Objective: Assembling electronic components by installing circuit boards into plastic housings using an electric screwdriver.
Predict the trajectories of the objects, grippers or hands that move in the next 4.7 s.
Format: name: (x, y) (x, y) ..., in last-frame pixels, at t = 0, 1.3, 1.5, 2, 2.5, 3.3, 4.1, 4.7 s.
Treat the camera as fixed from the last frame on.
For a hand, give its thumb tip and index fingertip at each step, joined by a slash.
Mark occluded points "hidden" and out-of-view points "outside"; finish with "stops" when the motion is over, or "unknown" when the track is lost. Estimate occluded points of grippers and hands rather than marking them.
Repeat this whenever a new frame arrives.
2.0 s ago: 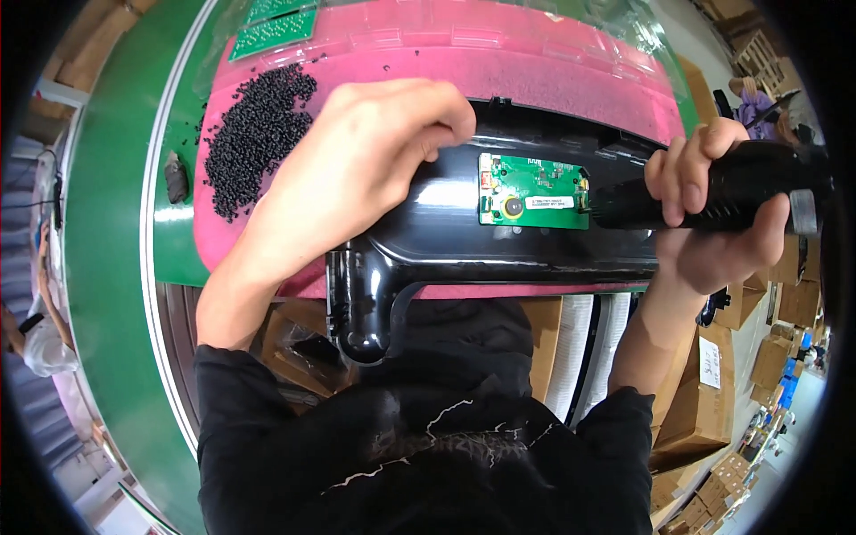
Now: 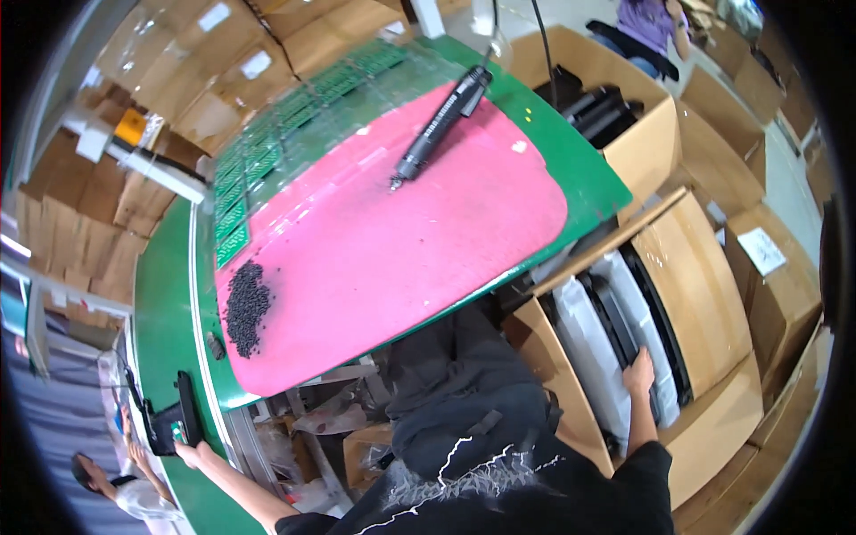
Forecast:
black plastic housing: (615, 328) (421, 282) (408, 286) (371, 288) stops
green circuit board: hidden (254, 144) (254, 144) (244, 167) (308, 245) (332, 304) (339, 289) (348, 281)
left hand: (171, 434)/(177, 433) (307, 268)/(305, 247) (315, 271)/(308, 246) (294, 256)/(277, 234) (289, 282)/(257, 236) (308, 334)/(299, 284) (309, 328)/(299, 282) (314, 317)/(298, 273)
right hand: (632, 367)/(642, 348) (378, 188)/(361, 200) (289, 186)/(276, 172) (260, 163)/(240, 155) (329, 201)/(325, 195) (367, 323)/(355, 267) (377, 285)/(352, 249) (395, 283)/(360, 236)

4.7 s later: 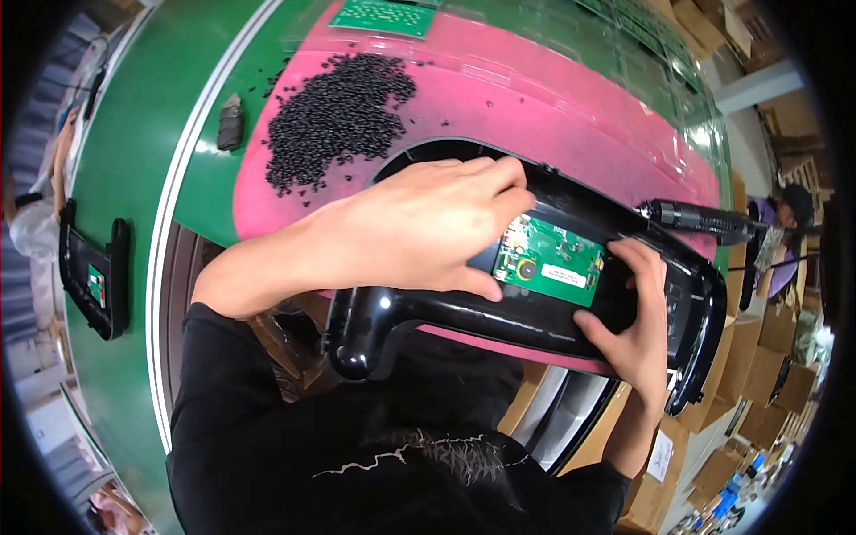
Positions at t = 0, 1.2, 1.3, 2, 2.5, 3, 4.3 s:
black electric screwdriver: (695, 219) (743, 229) (727, 247) (710, 234) (695, 220) (682, 185) (636, 164)
green circuit board: (550, 259) (536, 234) stops
left hand: (486, 271)/(525, 203) (507, 146)/(516, 142) (512, 185)/(519, 177) (514, 180)/(512, 167) (491, 230)/(487, 211) (480, 222)/(472, 203) (424, 251)/(448, 210)

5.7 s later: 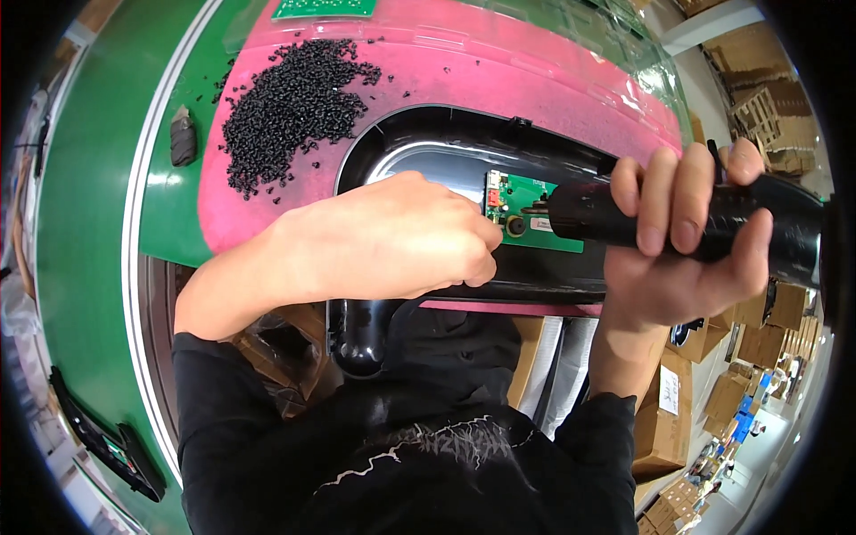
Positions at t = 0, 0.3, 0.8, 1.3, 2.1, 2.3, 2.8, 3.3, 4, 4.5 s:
black electric screwdriver: (682, 221) (703, 269) (693, 293) (685, 292) (713, 280) (708, 269) (704, 250) (699, 297) (675, 235) (667, 244)
left hand: (453, 273)/(452, 264) (482, 248)/(487, 241) (528, 238)/(534, 214) (519, 232)/(530, 208) (519, 182)/(516, 179) (521, 184)/(499, 180) (513, 202)/(515, 191) (529, 259)/(532, 224) (495, 170)/(515, 150) (465, 146)/(517, 133)
right hand: (773, 230)/(741, 165) (795, 346)/(796, 257) (765, 427)/(798, 302) (762, 421)/(789, 295) (770, 312)/(760, 242) (751, 276)/(735, 225) (726, 261)/(709, 193) (776, 385)/(793, 302) (740, 270)/(692, 186) (649, 291)/(632, 185)

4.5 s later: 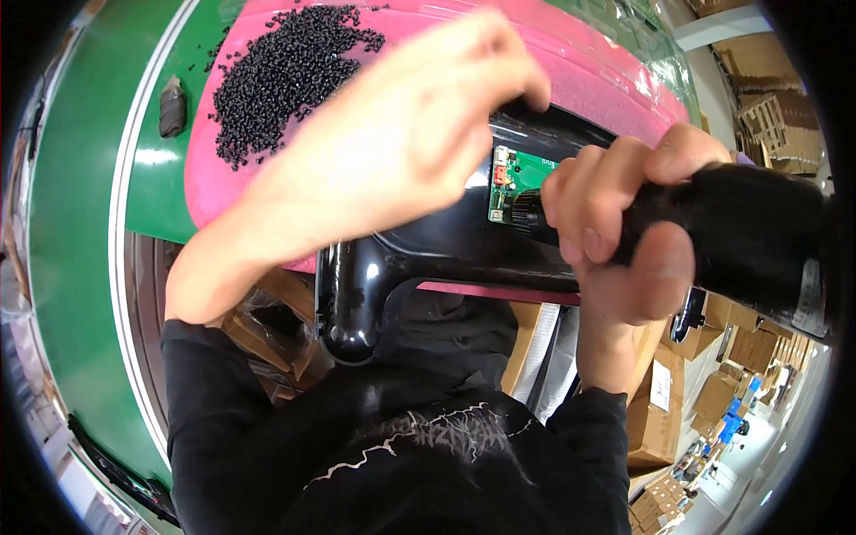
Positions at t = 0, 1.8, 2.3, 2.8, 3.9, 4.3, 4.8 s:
black electric screwdriver: (675, 225) (659, 106) stops
black plastic housing: (515, 207) (542, 195) (495, 147) (47, 134) (43, 223) stops
green circuit board: (522, 185) (515, 181) (428, 156) (45, 177) (46, 235) stops
black plastic housing: hidden hidden hidden hidden (692, 319) (550, 200) (518, 194)
left hand: (471, 105)/(525, 94) (345, 247)/(306, 262) (246, 340)/(271, 250) (56, 254)/(60, 210) (551, 105)/(549, 94) (508, 121)/(510, 90) (490, 98)/(496, 82)
right hand: (680, 236)/(649, 137) (614, 485)/(626, 474) (706, 357)/(736, 389) (540, 320)/(541, 323) (655, 363)/(670, 367) (543, 251)/(577, 223) outside

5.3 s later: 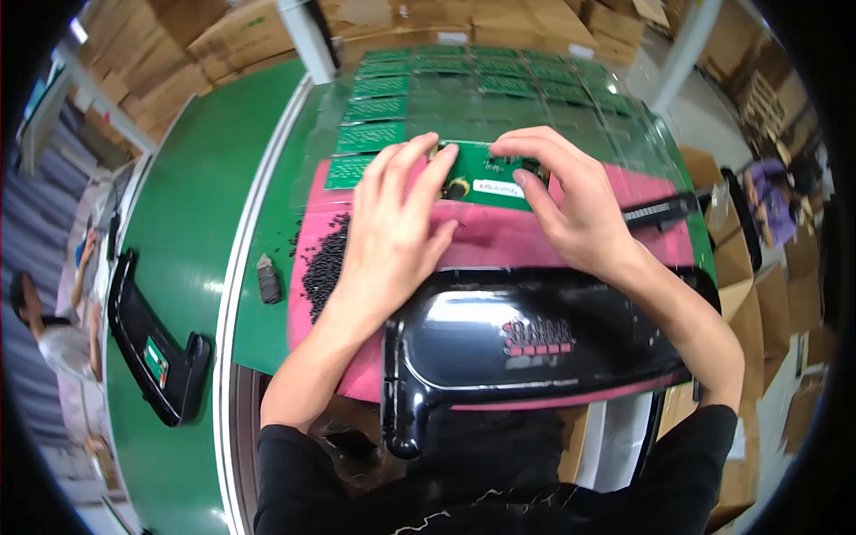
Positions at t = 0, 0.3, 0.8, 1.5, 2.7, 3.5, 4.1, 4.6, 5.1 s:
black electric screwdriver: (649, 214) (649, 214) (649, 214) (649, 214) (649, 214) (559, 266) (527, 264) (559, 241) (540, 224)
green circuit board: (490, 175) (564, 291) (548, 346) (523, 321) (466, 284) stops
left hand: (443, 223)/(453, 160) (488, 311)/(524, 246) (483, 385)/(518, 305) (466, 355)/(494, 294) (412, 231)/(414, 217) (472, 300)/(468, 283) (448, 288)/(444, 273) (447, 316)/(450, 303) (444, 308)/(447, 298)
right hand: (525, 174)/(506, 150) (597, 267)/(591, 241) (583, 394)/(600, 321) (564, 350)/(570, 298) (689, 177)/(682, 176) (704, 268)/(639, 196) (673, 272)/(575, 185) (606, 227)/(557, 207) (580, 207)/(534, 194)

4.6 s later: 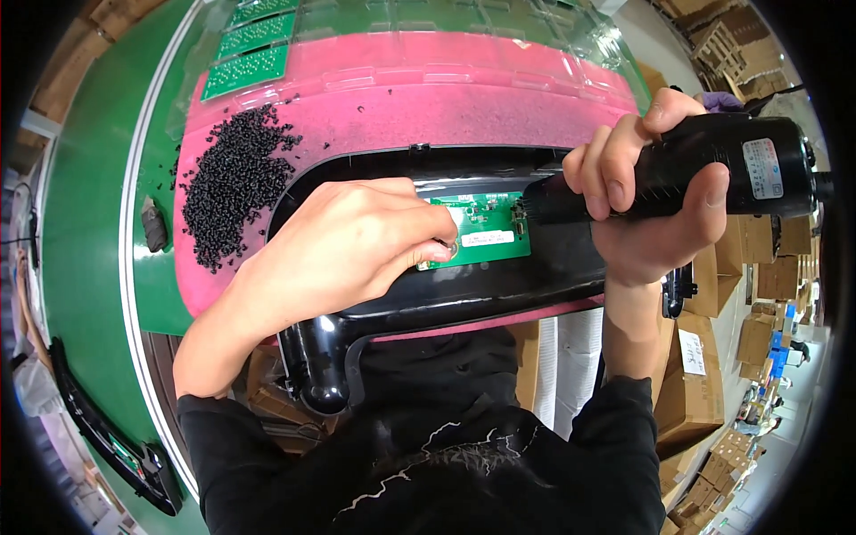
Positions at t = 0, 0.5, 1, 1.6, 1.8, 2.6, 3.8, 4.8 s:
black electric screwdriver: (669, 171) (639, 142) (626, 224) (637, 238) (629, 246) (594, 161) (631, 244) (585, 113)
left hand: (434, 254)/(438, 234) (425, 240)/(427, 225) (443, 244)/(434, 226) (431, 231)/(422, 211) (422, 239)/(419, 214) (401, 195)/(372, 189) (437, 231)/(436, 214) (400, 206)/(398, 195)
right hand: (746, 179)/(644, 110) (710, 134)/(600, 80) (781, 267)/(703, 128) (788, 338)/(764, 198) (783, 358)/(762, 192) (721, 178)/(557, 77) (757, 422)/(738, 202) (589, 103)/(475, 82)

